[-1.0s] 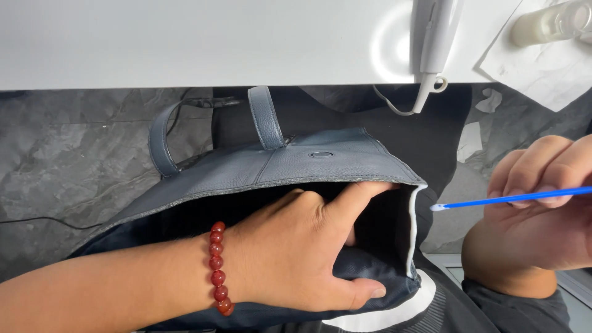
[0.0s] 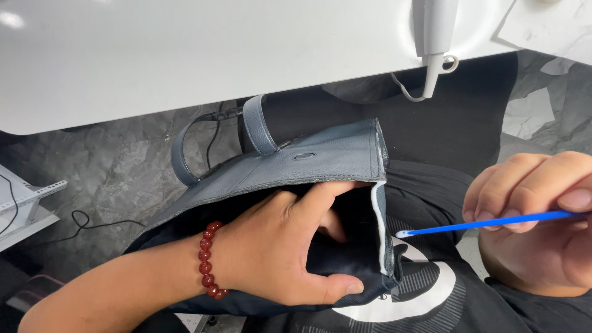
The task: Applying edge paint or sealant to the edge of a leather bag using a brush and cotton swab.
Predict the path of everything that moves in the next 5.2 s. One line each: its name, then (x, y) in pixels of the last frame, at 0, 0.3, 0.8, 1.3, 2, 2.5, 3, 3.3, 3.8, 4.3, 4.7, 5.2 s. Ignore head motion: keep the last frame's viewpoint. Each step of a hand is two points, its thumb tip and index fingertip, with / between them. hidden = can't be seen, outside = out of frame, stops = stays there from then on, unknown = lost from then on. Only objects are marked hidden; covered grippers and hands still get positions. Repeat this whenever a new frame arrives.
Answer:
blue-gray leather bag: (278, 190) (278, 189) (276, 189) (276, 190) (276, 193) (275, 193) (277, 192) (276, 192) (267, 197) (253, 202) (257, 203) (259, 199)
blue applicator swab: (495, 223) (490, 224) (485, 223) (485, 223) (485, 231) (486, 241) (485, 239) (484, 237) (502, 236) (514, 253) (526, 247) (520, 217)
left hand: (347, 289)/(356, 177) (348, 286)/(358, 176) (347, 286)/(357, 176) (347, 288)/(360, 177) (346, 291)/(363, 179) (346, 291)/(362, 181) (347, 292)/(361, 180) (346, 291)/(359, 180) (341, 291)/(356, 179) (331, 300)/(349, 184) (331, 299)/(347, 187) (333, 299)/(353, 188)
right hand: outside/(562, 203) outside/(557, 204) outside/(551, 204) outside/(549, 206) outside/(550, 214) outside/(553, 224) outside/(550, 224) outside/(551, 223) (590, 255)/(543, 243) outside/(560, 257) outside/(573, 249) outside/(572, 223)

